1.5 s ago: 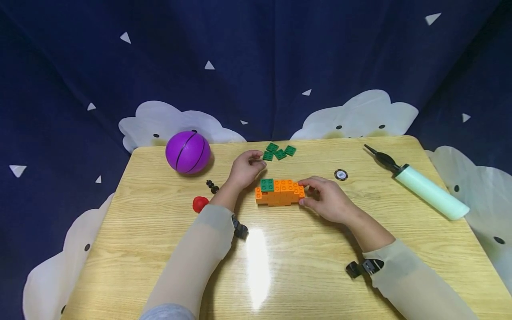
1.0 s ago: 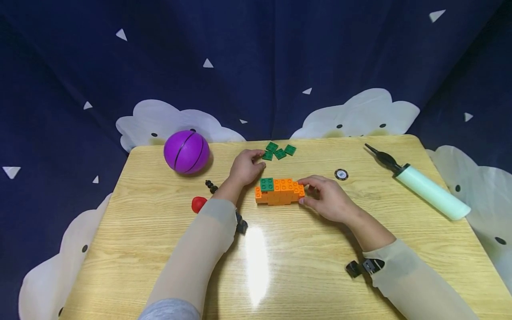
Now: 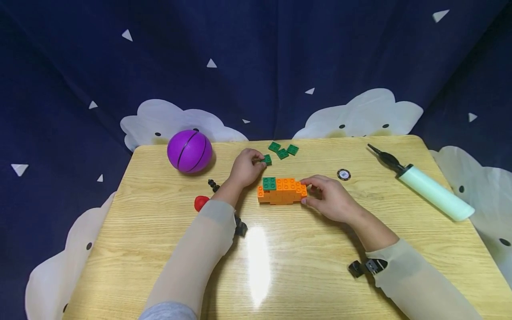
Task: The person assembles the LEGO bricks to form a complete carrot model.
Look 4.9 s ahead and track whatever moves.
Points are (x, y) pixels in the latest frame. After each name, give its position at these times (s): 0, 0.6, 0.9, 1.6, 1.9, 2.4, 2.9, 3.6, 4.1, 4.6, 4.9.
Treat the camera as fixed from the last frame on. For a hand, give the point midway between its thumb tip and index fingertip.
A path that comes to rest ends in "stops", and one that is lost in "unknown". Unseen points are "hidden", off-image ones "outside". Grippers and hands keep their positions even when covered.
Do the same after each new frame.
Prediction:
green square LEGO plate: (267, 160) (265, 161) (267, 161) (273, 166) (279, 176) (282, 181) stops
left hand: (267, 161) (265, 163) (267, 162) (275, 168) (281, 177) (284, 182) (285, 184) (285, 184) (283, 184) (268, 188) (265, 191)

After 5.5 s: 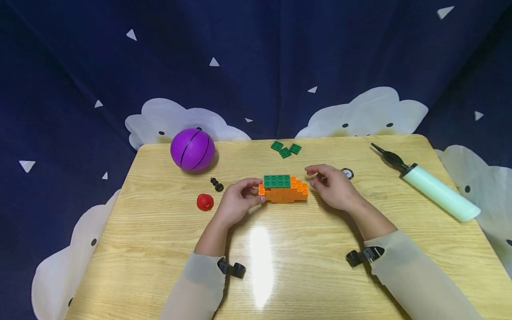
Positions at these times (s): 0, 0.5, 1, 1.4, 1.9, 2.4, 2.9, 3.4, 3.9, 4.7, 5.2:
green square LEGO plate: (295, 148) (295, 148) (295, 149) (295, 152) (303, 157) (303, 160) (301, 170) (298, 180) stops
right hand: (311, 175) (303, 157) (298, 150) (298, 151) (306, 155) (305, 160) (303, 170) (300, 179) (299, 181) (299, 181) (303, 166)

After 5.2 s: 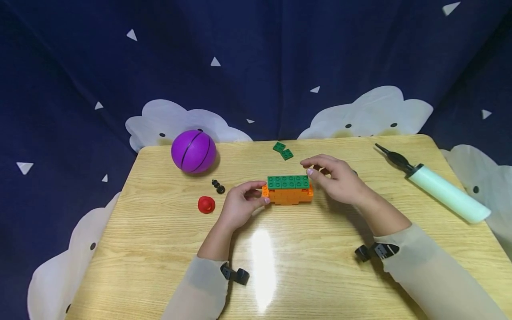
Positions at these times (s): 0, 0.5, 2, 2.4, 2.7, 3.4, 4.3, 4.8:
green square LEGO plate: (286, 154) (286, 154) (293, 161) (300, 161) (306, 164) (312, 170) (309, 180) (310, 181)
right hand: (306, 167) (301, 159) (296, 164) (300, 160) (306, 164) (312, 171) (309, 179) (310, 179)

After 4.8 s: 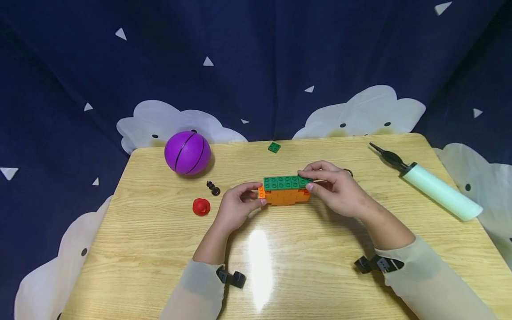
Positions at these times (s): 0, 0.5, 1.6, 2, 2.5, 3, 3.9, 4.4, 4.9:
green square LEGO plate: (274, 148) (274, 148) (274, 148) (274, 148) (274, 148) (274, 148) (274, 148) (274, 147) (269, 158)
left hand: (266, 194) (266, 193) (267, 194) (265, 194) (258, 182) (263, 162) (273, 152) (273, 150) (268, 161)
right hand: (305, 180) (304, 180) (310, 198) stops

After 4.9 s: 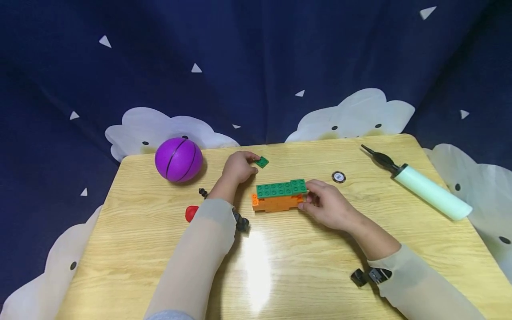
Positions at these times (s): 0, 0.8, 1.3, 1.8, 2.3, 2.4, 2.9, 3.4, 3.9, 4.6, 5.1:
green square LEGO plate: (262, 162) (256, 170) (255, 170) (251, 169) (246, 176) (247, 177) (252, 185) (256, 190) stops
left hand: (261, 165) (258, 170) (256, 170) (254, 170) (250, 176) (251, 177) (257, 186) (260, 190) (263, 190) (263, 190) (258, 194)

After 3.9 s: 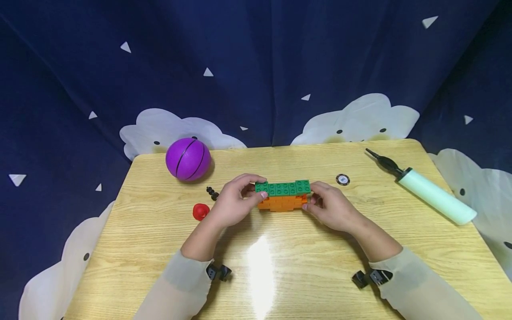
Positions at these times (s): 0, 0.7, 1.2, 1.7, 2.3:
green square LEGO plate: (282, 188) (282, 188) (282, 188) (282, 188) (282, 175)
green square LEGO plate: (294, 188) (294, 188) (294, 188) (293, 188) (294, 174)
green square LEGO plate: (303, 186) (303, 186) (303, 186) (302, 185) (299, 171)
green square LEGO plate: (262, 188) (262, 188) (262, 188) (262, 187) (264, 172)
left hand: (269, 188) (269, 189) (264, 193) stops

